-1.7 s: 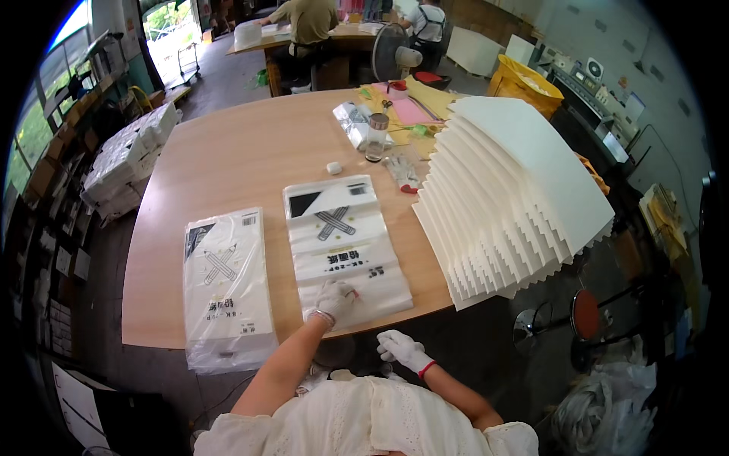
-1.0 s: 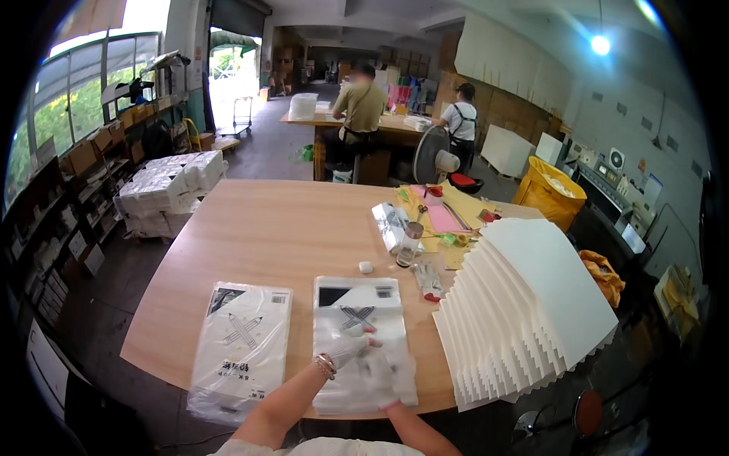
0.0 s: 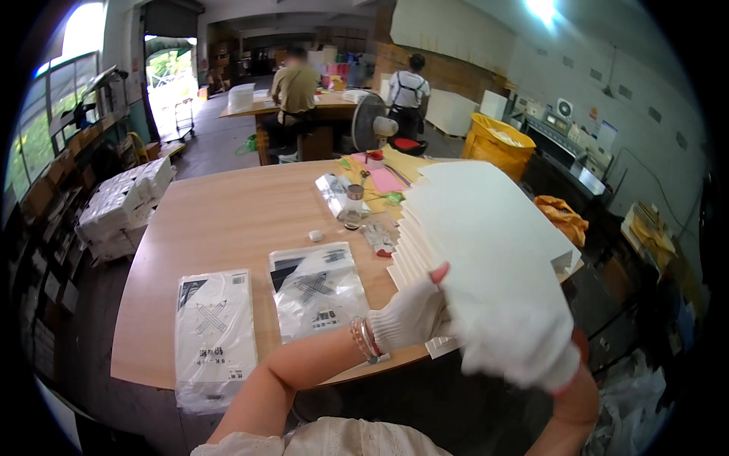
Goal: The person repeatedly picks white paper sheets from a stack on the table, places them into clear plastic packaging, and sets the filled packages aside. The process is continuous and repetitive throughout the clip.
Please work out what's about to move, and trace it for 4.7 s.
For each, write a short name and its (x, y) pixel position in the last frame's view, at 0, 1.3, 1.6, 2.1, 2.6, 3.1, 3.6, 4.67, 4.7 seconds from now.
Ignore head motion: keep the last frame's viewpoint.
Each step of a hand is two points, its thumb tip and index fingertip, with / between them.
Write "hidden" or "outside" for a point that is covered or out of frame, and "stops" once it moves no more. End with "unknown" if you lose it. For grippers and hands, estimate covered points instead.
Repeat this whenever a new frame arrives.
clear printed plastic bag: (319, 302) (324, 296) (324, 303) (332, 334) (260, 332) (216, 333) (217, 335) (210, 333) (210, 333)
bundle of white paper sheets: (490, 268) (343, 347) (340, 353) (332, 333) (263, 323) (217, 329) (218, 328) (210, 326) (210, 326)
clear printed plastic bag: hidden hidden hidden (342, 308) (342, 308) (342, 308) (342, 308) (326, 309) (329, 309)
left hand: (454, 275)/(474, 285) (356, 349)/(358, 336) (298, 338)/(293, 330) (297, 402)/(295, 400) (229, 395)/(231, 400) (194, 409)/(188, 406) (187, 350)/(185, 352) (334, 346)/(334, 346) (335, 344)/(336, 344)
right hand: (502, 329)/(503, 317) (382, 332)/(394, 322) (379, 334)/(383, 318) (393, 392)/(393, 376) (321, 379)/(316, 369) (267, 389)/(274, 397) (260, 330)/(255, 334) (354, 360)/(350, 359) (349, 349)/(344, 348)

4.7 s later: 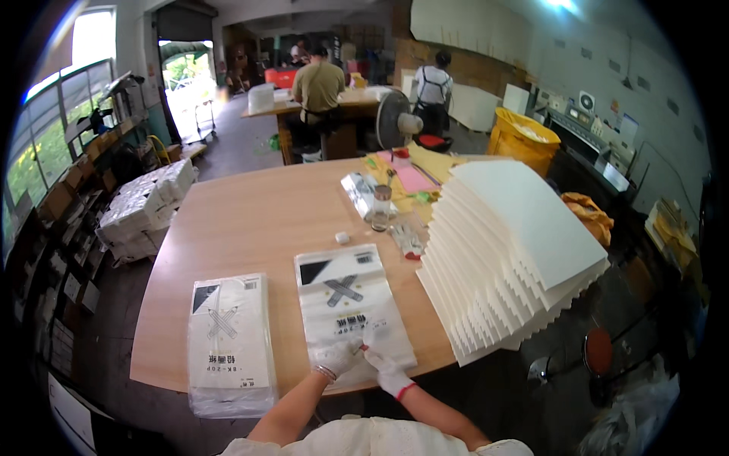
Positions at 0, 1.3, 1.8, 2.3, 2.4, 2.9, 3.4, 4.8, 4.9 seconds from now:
clear printed plastic bag: (352, 313) (347, 310) (347, 310) (346, 319) (345, 319) (353, 313) (362, 370) (226, 344) (226, 344)
bundle of white paper sheets: (533, 217) (528, 203) (484, 328) (433, 348) (391, 359) (364, 354) (362, 373) (226, 337) (226, 337)
left hand: (358, 351)/(359, 351) (457, 348)/(470, 334) (407, 375)/(423, 347) (349, 331)/(338, 311) (352, 328)/(342, 314) (356, 361)/(366, 351) (330, 429)/(330, 421) (356, 370)/(354, 361) (355, 359)/(353, 355)
right hand: (372, 357)/(367, 355) (551, 251)/(550, 235) (536, 364)/(535, 359) (436, 397)/(441, 387) (426, 396)/(424, 384) (402, 335)/(412, 322) (412, 409)/(416, 386) (388, 403)/(387, 402) (395, 398)/(393, 398)

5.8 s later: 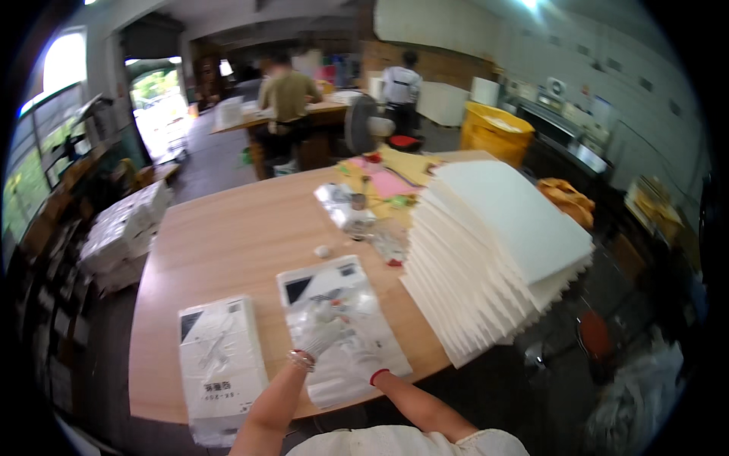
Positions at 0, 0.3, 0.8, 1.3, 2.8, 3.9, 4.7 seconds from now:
clear printed plastic bag: (339, 328) (348, 334) (324, 347) (324, 347) (355, 376) (225, 369) (225, 369)
bundle of white paper sheets: (518, 217) (518, 217) (489, 257) (463, 327) (358, 381) (224, 361) (224, 361)
left hand: (339, 321)/(340, 310) (336, 330)/(330, 312) (450, 312)/(467, 298) (416, 419)/(411, 377) (335, 438)/(336, 429) (250, 414)/(238, 407) (354, 362)/(352, 361)
right hand: (349, 353)/(349, 349) (492, 312)/(505, 282) (502, 319)/(493, 305) (420, 409)/(437, 379) (412, 414)/(414, 390) (324, 417)/(322, 419) (376, 386)/(372, 388)

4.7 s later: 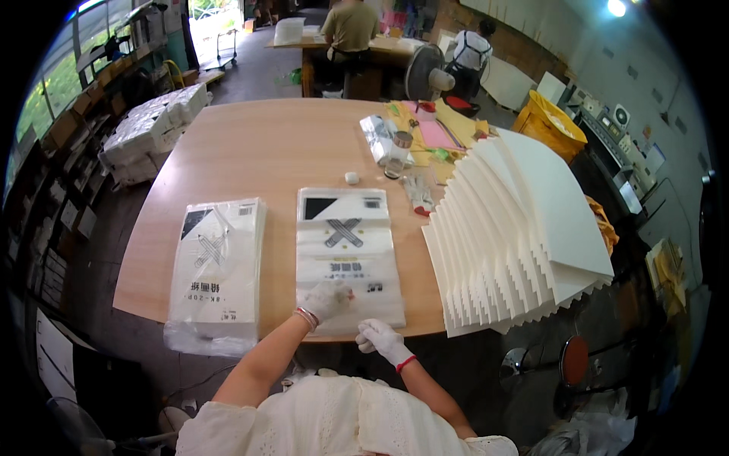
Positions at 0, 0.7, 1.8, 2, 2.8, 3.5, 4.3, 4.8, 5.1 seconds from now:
clear printed plastic bag: (347, 260) (345, 260) (335, 260) (342, 257) (368, 273) (368, 273) (347, 254) (355, 293) (347, 298)
bundle of white paper sheets: (556, 199) (556, 199) (556, 199) (556, 199) (552, 248) (467, 310) (355, 304) (352, 319) (347, 295)
left hand: (350, 297)/(348, 296) (339, 291)/(339, 290) (346, 255)/(346, 255) (349, 259)/(349, 254) (499, 285)/(518, 287) (382, 351)/(398, 328) (363, 302)/(373, 292) (300, 347)/(302, 335) (287, 364)/(293, 358)
right hand: (365, 329)/(360, 330) (355, 318)/(350, 312) (350, 291)/(355, 279) (349, 287)/(350, 276) (544, 320)/(544, 300) (421, 355)/(432, 345) (396, 271)/(403, 265) (393, 354)/(409, 329) (385, 388)/(386, 368)

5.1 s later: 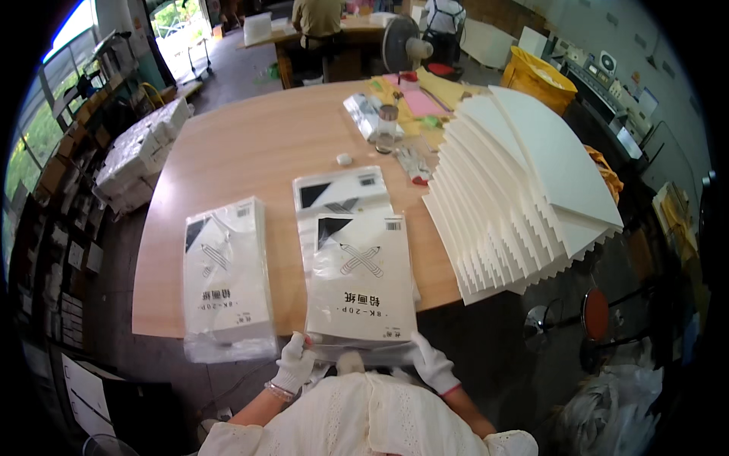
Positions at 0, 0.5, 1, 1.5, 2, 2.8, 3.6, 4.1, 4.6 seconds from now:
clear printed plastic bag: (360, 283) (239, 264) (217, 280) stops
bundle of white paper sheets: (360, 279) (243, 254) (217, 271) stops
clear printed plastic bag: (339, 194) (339, 194) (339, 194) (339, 194) (353, 243) (358, 244) (344, 253) (344, 253) (363, 248)
bundle of white paper sheets: (558, 154) (558, 154) (558, 154) (558, 154) (558, 154) (558, 154) (498, 264) (477, 285) (377, 295)
left hand: (309, 357)/(314, 351) (211, 341)/(216, 348) (276, 368)/(274, 361) (360, 289)/(359, 288) (353, 247)/(354, 251) (351, 247)/(352, 226) (438, 297)/(451, 272) (382, 304)/(380, 275) (389, 303)/(394, 282)
right hand: (410, 370)/(409, 349) (318, 312)/(311, 309) (327, 343)/(325, 343) (387, 322)/(383, 321) (372, 267)/(376, 261) (406, 274)/(403, 258) (557, 307)/(558, 293) (446, 335)/(454, 324) (417, 283)/(428, 275)

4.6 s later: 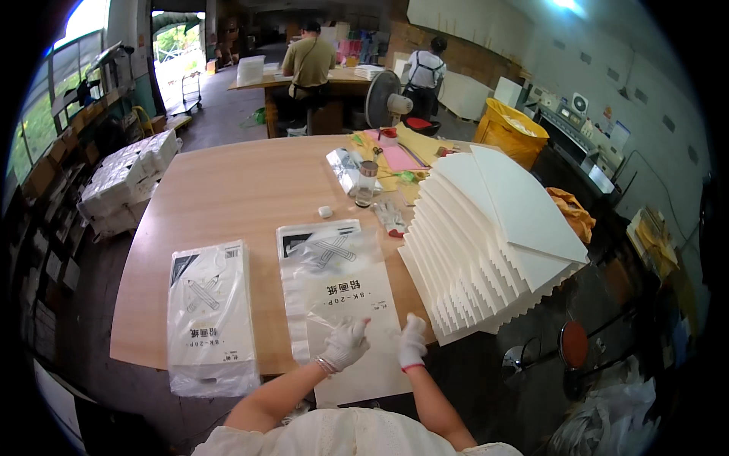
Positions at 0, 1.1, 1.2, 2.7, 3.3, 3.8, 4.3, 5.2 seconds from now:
clear printed plastic bag: (344, 291) (289, 317) (271, 312) (207, 315) stops
bundle of white paper sheets: (355, 336) (292, 309) (273, 304) (207, 307) stops
clear printed plastic bag: (292, 274) (292, 274) (292, 274) (327, 289) (338, 296) (324, 302) (324, 302) (331, 279)
bundle of white paper sheets: (530, 205) (530, 205) (530, 205) (530, 205) (530, 205) (482, 268) (458, 308) (343, 337)
left hand: (367, 343)/(371, 324) (255, 380)/(257, 384) (234, 379)/(238, 382) (314, 281)/(317, 278) (332, 296)/(329, 273) (434, 294)/(448, 287) (394, 391)/(402, 357) (299, 314)/(294, 301)
right hand: (393, 325)/(403, 317) (346, 358)/(341, 354) (331, 354)/(327, 350) (356, 318)/(359, 307) (501, 246)/(510, 214) (484, 336)/(483, 318) (414, 366)/(427, 355) (380, 308)/(385, 293)

